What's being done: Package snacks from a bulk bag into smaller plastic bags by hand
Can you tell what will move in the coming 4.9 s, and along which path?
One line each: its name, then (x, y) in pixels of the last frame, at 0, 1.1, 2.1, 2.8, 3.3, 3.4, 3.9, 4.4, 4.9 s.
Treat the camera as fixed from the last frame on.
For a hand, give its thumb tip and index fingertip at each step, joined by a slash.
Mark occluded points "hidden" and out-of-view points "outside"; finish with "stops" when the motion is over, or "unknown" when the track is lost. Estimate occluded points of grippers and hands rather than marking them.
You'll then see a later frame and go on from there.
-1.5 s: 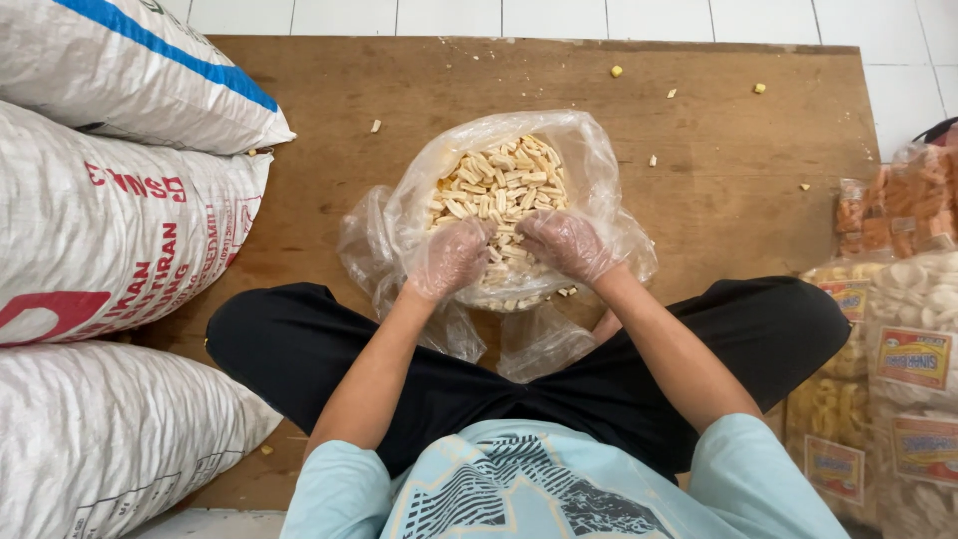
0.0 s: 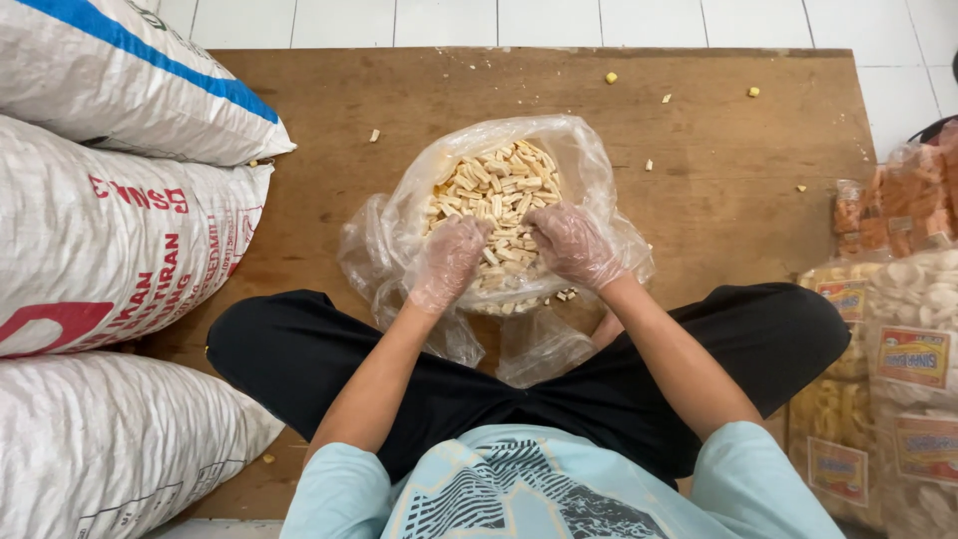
handful of pale snack sticks: (509, 229) (653, 191) hidden hidden hidden hidden hidden hidden hidden
handful of pale snack sticks: hidden hidden hidden hidden hidden hidden hidden (515, 219) (617, 203)
left hand: (485, 246)/(489, 242) (648, 199)/(651, 191) (473, 244)/(468, 234) (468, 251)/(478, 250) (469, 249)/(482, 244) (467, 249)/(481, 245) (471, 240)/(478, 238) (508, 233)/(513, 231) (602, 202)/(615, 197)
right hand: (533, 235)/(524, 224) (666, 202)/(665, 188) (523, 237)/(520, 221) (528, 242)/(540, 242) (534, 241)/(535, 243) (533, 240)/(532, 238) (521, 242)/(525, 235) (522, 230)/(524, 224) (631, 200)/(635, 195)

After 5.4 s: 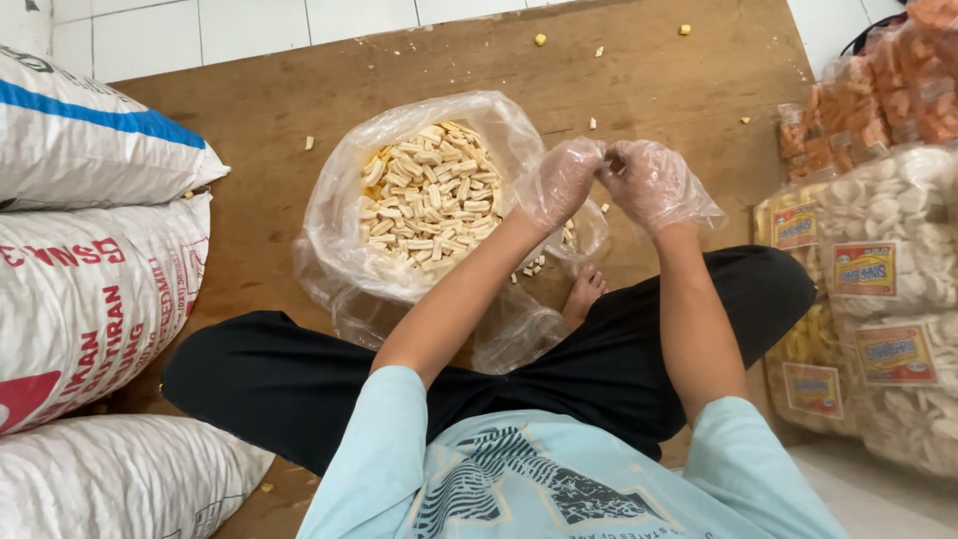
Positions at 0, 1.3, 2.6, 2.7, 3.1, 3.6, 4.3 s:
left hand: (602, 152)/(610, 168) (441, 252)/(439, 250) (440, 243)/(441, 227) (444, 244)/(443, 227) (433, 237)/(431, 219) (443, 236)/(435, 224) (447, 235)/(437, 227)
right hand: (600, 168)/(604, 163) (466, 252)/(475, 235) (443, 253)/(430, 233) (441, 248)/(430, 232) (448, 235)/(432, 220) (443, 240)/(426, 223) (450, 238)/(431, 216)

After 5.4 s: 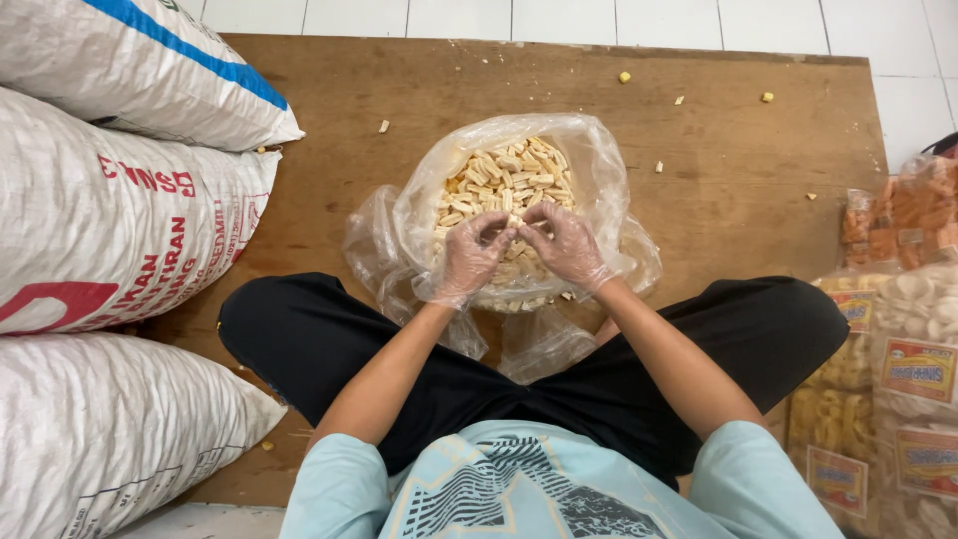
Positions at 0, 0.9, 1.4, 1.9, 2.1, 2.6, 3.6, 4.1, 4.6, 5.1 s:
handful of pale snack sticks: (515, 223) (540, 225) (635, 209) hidden hidden hidden hidden hidden hidden hidden
left hand: (516, 228)/(511, 215) (538, 231)/(535, 218) (630, 220)/(637, 203) (660, 214)/(671, 196) (621, 201)/(632, 185) (493, 248)/(499, 229) (503, 253)/(501, 251) (501, 241)/(513, 227) stops
right hand: (516, 229)/(518, 219) (542, 225)/(544, 211) (632, 219)/(639, 202) (684, 219)/(691, 202) (681, 210)/(690, 198) (529, 249)/(524, 228) (520, 252)/(520, 233) (512, 257)/(508, 234) (517, 246)/(513, 232) (516, 248)/(513, 233)

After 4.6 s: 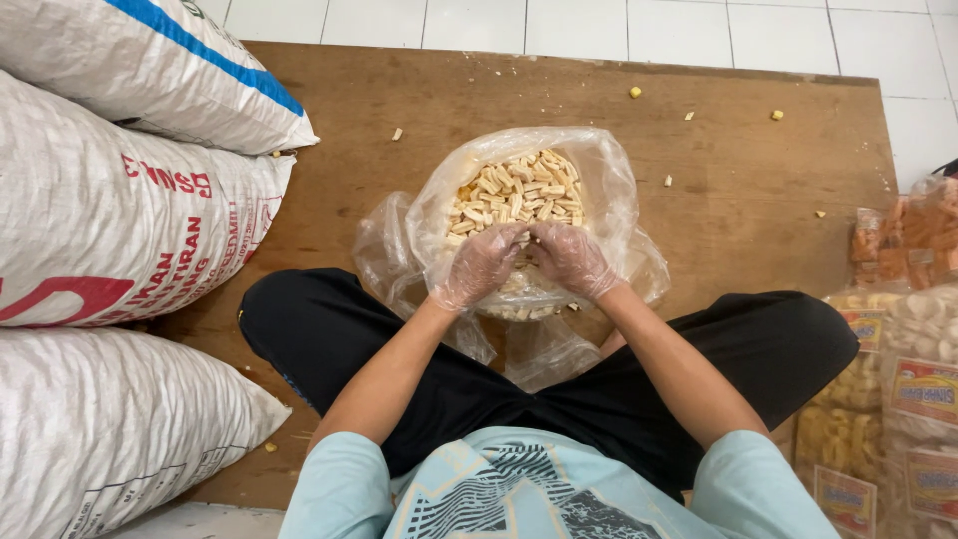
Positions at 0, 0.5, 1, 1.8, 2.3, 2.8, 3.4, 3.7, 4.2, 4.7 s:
handful of pale snack sticks: (528, 240) (525, 237) (525, 232) (522, 230) (523, 230) (523, 232) (547, 236) (588, 233) (682, 215) hidden
left hand: (513, 248)/(525, 228) (514, 246)/(521, 232) (513, 237)/(516, 228) (518, 233)/(518, 222) (516, 233)/(515, 222) (517, 231)/(520, 222) (541, 237)/(543, 229) (584, 231)/(583, 225) (675, 218)/(664, 217) (657, 209)/(649, 206)
right hand: (528, 250)/(525, 237) (527, 253)/(525, 238) (523, 239)/(520, 222) (527, 233)/(521, 222) (532, 231)/(521, 218) (528, 231)/(517, 218) (553, 235)/(543, 223) (596, 234)/(587, 220) (688, 218)/(688, 202) (698, 228)/(692, 210)

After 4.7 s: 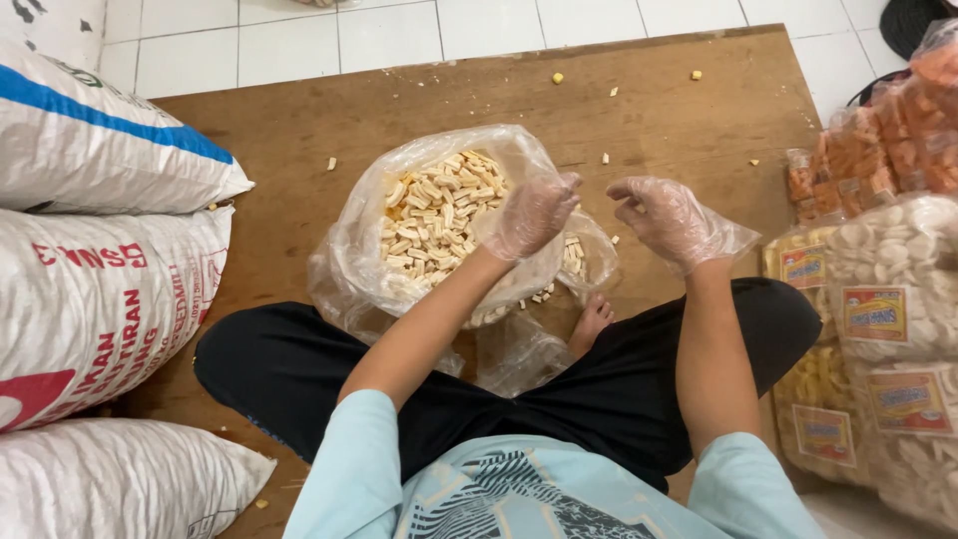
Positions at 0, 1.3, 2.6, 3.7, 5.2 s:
left hand: (581, 198)/(574, 197) (450, 275)/(453, 258) (456, 260)/(460, 249) (449, 253)/(449, 243) (472, 256)/(467, 252)
right hand: (621, 210)/(611, 194) (468, 270)/(462, 260) (451, 255)/(453, 230) (451, 255)/(448, 243) (468, 258)/(468, 246)

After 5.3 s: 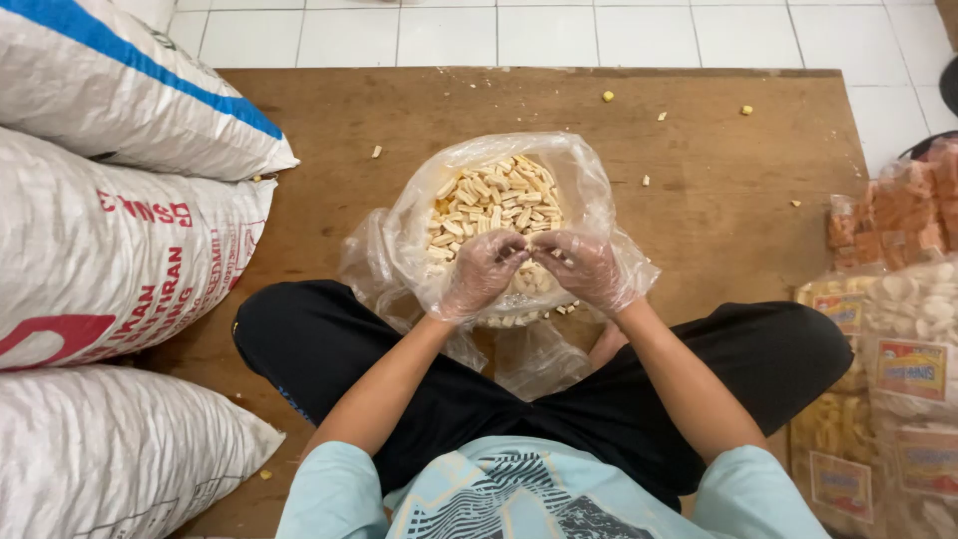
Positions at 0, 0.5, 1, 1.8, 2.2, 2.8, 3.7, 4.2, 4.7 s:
handful of pale snack sticks: (531, 249) (621, 228) hidden hidden hidden hidden hidden hidden hidden
handful of pale snack sticks: hidden hidden hidden hidden (506, 259) (510, 258) (509, 244) stops
left hand: (529, 249)/(526, 243) (611, 238)/(614, 226) (639, 229)/(647, 214) (500, 270)/(494, 258) (493, 269)/(494, 264) (500, 261)/(505, 255) (509, 249)/(508, 237) stops
right hand: (532, 250)/(533, 239) (621, 232)/(624, 221) (663, 224)/(669, 211) (519, 275)/(509, 243) (515, 274)/(514, 256) (523, 267)/(506, 249) (507, 253)/(506, 234) (509, 246)/(513, 234) (509, 242)/(511, 229)

